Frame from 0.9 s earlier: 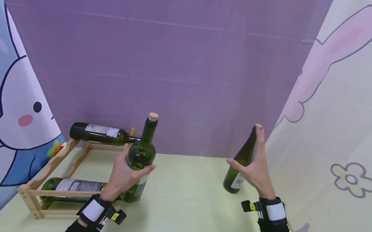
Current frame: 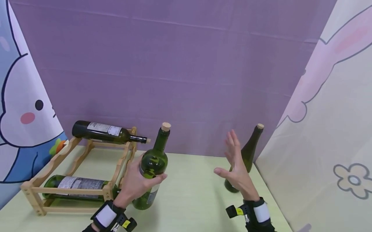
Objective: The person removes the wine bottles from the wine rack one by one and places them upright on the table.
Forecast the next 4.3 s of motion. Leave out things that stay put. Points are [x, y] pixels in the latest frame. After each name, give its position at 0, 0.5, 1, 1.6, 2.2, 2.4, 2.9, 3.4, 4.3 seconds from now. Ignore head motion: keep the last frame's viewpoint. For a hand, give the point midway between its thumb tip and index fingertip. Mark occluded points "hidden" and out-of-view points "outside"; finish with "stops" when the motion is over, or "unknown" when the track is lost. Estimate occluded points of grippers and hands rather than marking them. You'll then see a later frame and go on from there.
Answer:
green wine bottle with cork: [152, 168] [163, 173] [170, 178] [175, 184] [182, 190] [183, 192] [184, 194] stops
left hand: [162, 163] [171, 168] [179, 175] [185, 181] [190, 188] [191, 189] [192, 188] [193, 190] [190, 187]
right hand: [220, 147] [210, 148] [199, 152] [189, 155] [181, 160] [179, 164] [186, 169] [189, 168] [194, 168]

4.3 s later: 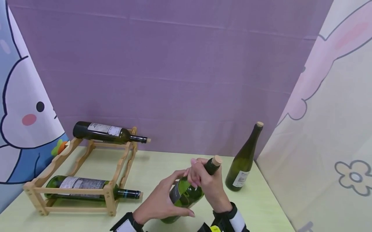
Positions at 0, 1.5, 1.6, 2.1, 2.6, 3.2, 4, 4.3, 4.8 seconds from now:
green wine bottle with cork: [186, 193] [202, 181] [202, 181] [207, 178] [209, 176] [213, 173] [215, 170] [217, 167] [218, 164]
left hand: [190, 185] [152, 171] [149, 172] [139, 172] [129, 173] [126, 175] [115, 187] stops
right hand: [193, 167] [210, 157] [210, 156] [214, 154] [217, 152] [221, 149] [222, 144] [221, 142] [219, 137]

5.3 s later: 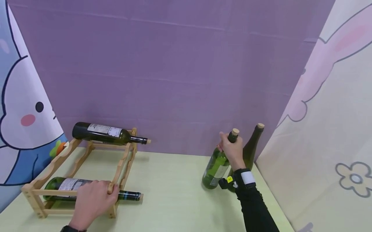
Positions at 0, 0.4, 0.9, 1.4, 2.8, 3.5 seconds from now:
left hand: [114, 187] [114, 187] [114, 188] [115, 187] [126, 172] [121, 160]

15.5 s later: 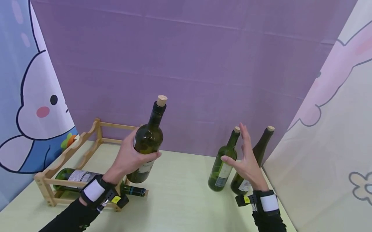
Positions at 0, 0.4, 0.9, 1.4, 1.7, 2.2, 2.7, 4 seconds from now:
dark wine bottle with black neck: [147, 142] [149, 144] [150, 149] [150, 152] [153, 154] [156, 161] [160, 166] [173, 183]
left hand: [156, 139] [157, 142] [159, 145] [158, 147] [161, 150] [164, 156] [169, 162] [182, 178]
right hand: [228, 140] [226, 142] [223, 146] [219, 149] [217, 150] [215, 150] [210, 151] [188, 153]

